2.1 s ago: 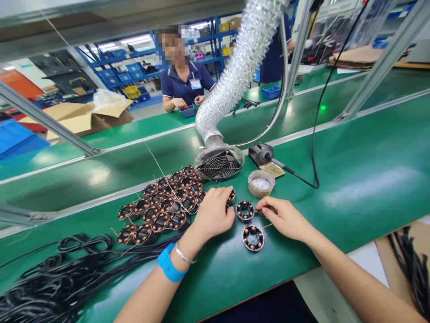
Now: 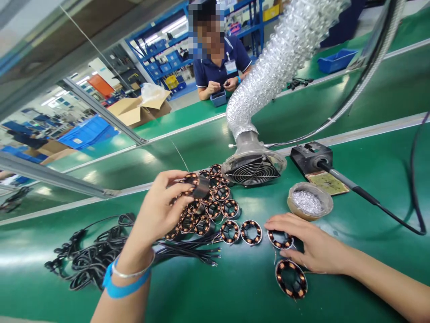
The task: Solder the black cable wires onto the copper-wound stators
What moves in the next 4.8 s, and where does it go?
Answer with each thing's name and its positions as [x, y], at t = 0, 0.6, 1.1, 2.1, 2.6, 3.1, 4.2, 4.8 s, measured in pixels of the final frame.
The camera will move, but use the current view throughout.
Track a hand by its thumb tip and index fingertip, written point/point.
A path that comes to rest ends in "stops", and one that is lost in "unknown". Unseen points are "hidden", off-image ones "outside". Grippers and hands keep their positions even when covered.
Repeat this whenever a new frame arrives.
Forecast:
copper-wound stator: [196, 186] [202, 226] [207, 240] [220, 255] [222, 258] [223, 259] [228, 256] [256, 203]
left hand: [191, 193]/[195, 190] [198, 232]/[203, 228] [217, 250]/[213, 246] [226, 265]/[226, 262] [225, 265]/[227, 263] [227, 266]/[228, 264] [231, 267]/[232, 261] [259, 211]/[257, 209]
right hand: [284, 252]/[263, 229] [243, 214]/[238, 208] [248, 210]/[248, 215] [234, 241]/[230, 242] [232, 242]/[231, 245] [233, 244]/[231, 244] [237, 251]/[226, 242] [290, 213]/[282, 195]

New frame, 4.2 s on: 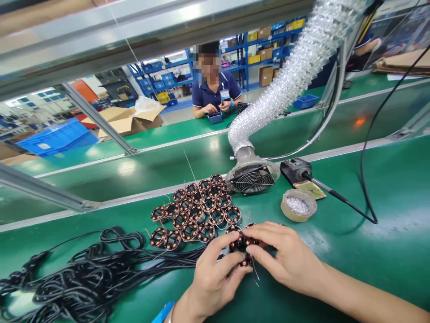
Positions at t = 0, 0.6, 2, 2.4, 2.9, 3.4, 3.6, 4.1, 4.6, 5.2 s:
copper-wound stator: [292, 274] [292, 274] [281, 277] [279, 276] [284, 278] stops
copper-wound stator: [243, 249] [257, 206] [259, 212] stops
soldering iron: [327, 188] [327, 188] [394, 245] [340, 285] [333, 309] [339, 316] [341, 319] [348, 315] [319, 284] [308, 291]
left hand: [244, 263]/[244, 257] [260, 214]/[259, 212] [262, 280]/[280, 280] [287, 295]/[274, 264] [284, 292]/[281, 264] [284, 299]/[280, 266] [283, 301]/[281, 267] [275, 297]/[275, 265] [268, 273]/[260, 284] [273, 268]/[261, 274]
right hand: [250, 245]/[240, 238] [289, 210]/[280, 198] [359, 227]/[353, 219] [310, 264]/[307, 260] [308, 305]/[313, 295] [311, 299]/[310, 296] [312, 301]/[309, 297] [316, 302]/[309, 292] [303, 299]/[290, 261] [294, 291]/[283, 270]

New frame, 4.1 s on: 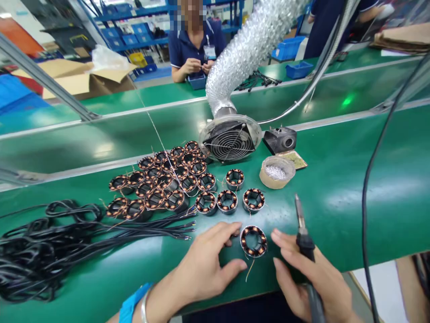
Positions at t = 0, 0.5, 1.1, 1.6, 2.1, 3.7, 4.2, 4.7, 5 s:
soldering iron: [309, 267] [290, 243] [277, 250] [276, 252] [275, 253] hidden hidden [291, 242] [284, 262]
black cable: hidden hidden hidden hidden hidden hidden [148, 242] [166, 253] [218, 254]
thin silver solder wire: [163, 148] [163, 148] [163, 148] [163, 148] [163, 148] [163, 148] [129, 144] [89, 137] [150, 143]
left hand: [241, 258]/[244, 229] [236, 237]/[226, 247] [240, 231]/[228, 238] [228, 245]/[228, 253] [240, 266]/[230, 275] [224, 315]/[225, 292] [140, 238]/[137, 240] [97, 297]/[88, 305] [210, 256]/[205, 261]
right hand: [280, 258]/[274, 251] [268, 257]/[258, 223] [260, 251]/[251, 233] [258, 250]/[251, 234] [258, 248]/[250, 235] unknown

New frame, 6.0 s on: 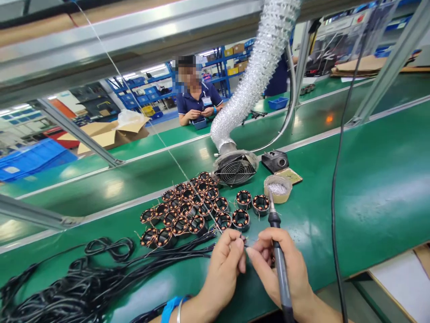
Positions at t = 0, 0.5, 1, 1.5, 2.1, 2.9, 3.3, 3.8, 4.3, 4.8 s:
soldering iron: [279, 256] [266, 258] [269, 253] [302, 252] [309, 247] [305, 260] [306, 266] [305, 261] [268, 255] [277, 257]
black cable: [241, 240] [239, 254] [242, 250] [241, 247] [243, 245] [243, 243] [243, 245] [243, 244] [240, 245] [246, 249]
thin silver solder wire: [176, 162] [190, 153] [180, 165] [190, 163] [191, 166] [191, 166] [191, 166] [191, 166] [189, 168] [185, 171]
left hand: [243, 237]/[243, 247] [249, 255]/[251, 266] [249, 248]/[244, 261] [241, 241]/[241, 251] [240, 243]/[240, 252] [240, 242]/[241, 252] [241, 241]/[241, 253] [241, 243]/[241, 253] [244, 242]/[241, 255] [245, 247]/[243, 258]
right hand: [252, 250]/[258, 240] [248, 250]/[238, 252] [253, 245]/[238, 248] [285, 247]/[266, 226] [287, 242]/[277, 239] [282, 254]/[267, 248] [289, 258]/[272, 250] [281, 249]/[271, 242] [252, 243]/[238, 242] [261, 249]/[250, 242]

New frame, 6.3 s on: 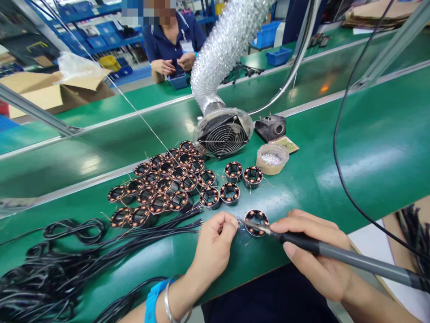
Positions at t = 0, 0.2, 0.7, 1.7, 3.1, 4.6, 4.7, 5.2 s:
soldering iron: [322, 249] [323, 264] [326, 262] [269, 239] [285, 247] [322, 264] [342, 263] [341, 247]
black cable: [238, 223] [238, 223] [238, 222] [229, 228] [235, 224] stops
thin silver solder wire: [156, 135] [156, 135] [157, 135] [152, 131] [142, 133] [146, 134] stops
left hand: [236, 219]/[235, 233] [236, 219]/[236, 233] [236, 218]/[235, 232] [238, 222]/[237, 236] [246, 222]/[235, 238] stops
right hand: [289, 238]/[273, 234] [289, 246]/[270, 241] [295, 247]/[277, 240] [249, 222]/[237, 227] [256, 236]/[250, 229] [285, 240]/[275, 221] [298, 245]/[282, 224] [299, 238]/[290, 231]

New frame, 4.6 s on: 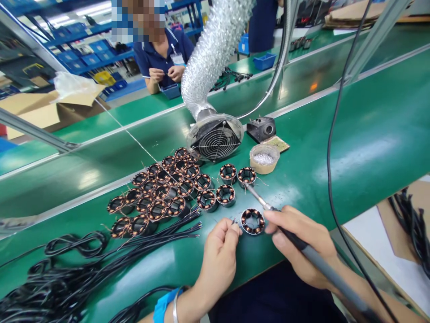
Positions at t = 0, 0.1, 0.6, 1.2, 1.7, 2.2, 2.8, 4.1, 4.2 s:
copper-wound stator: [253, 222] [253, 222] [253, 222] [253, 222] [253, 222] [253, 222] [250, 221] [243, 225] [243, 225]
soldering iron: [309, 253] [326, 250] [326, 235] [322, 267] [329, 265] [333, 209] [272, 229] [258, 230] [260, 231]
black cable: [234, 223] [234, 223] [235, 223] [235, 223] [235, 223] [234, 221] [227, 229] [229, 242] [231, 241]
thin silver solder wire: [140, 145] [140, 146] [140, 145] [141, 146] [142, 145] [141, 144] [140, 138] [151, 134] [159, 131]
left hand: [239, 221]/[236, 239] [238, 221]/[237, 238] [238, 222]/[237, 239] [240, 222]/[238, 240] [241, 223]/[237, 240] [239, 219]/[238, 236] [245, 224]/[241, 233] [239, 247]/[242, 225] [236, 249]/[242, 228]
right hand: [277, 234]/[264, 217] [288, 238]/[271, 219] [290, 231]/[280, 226] [290, 252]/[273, 249] [297, 249]/[278, 241] [295, 189]/[292, 178] [253, 221]/[245, 221] [245, 215]/[234, 212] [246, 217]/[235, 212]

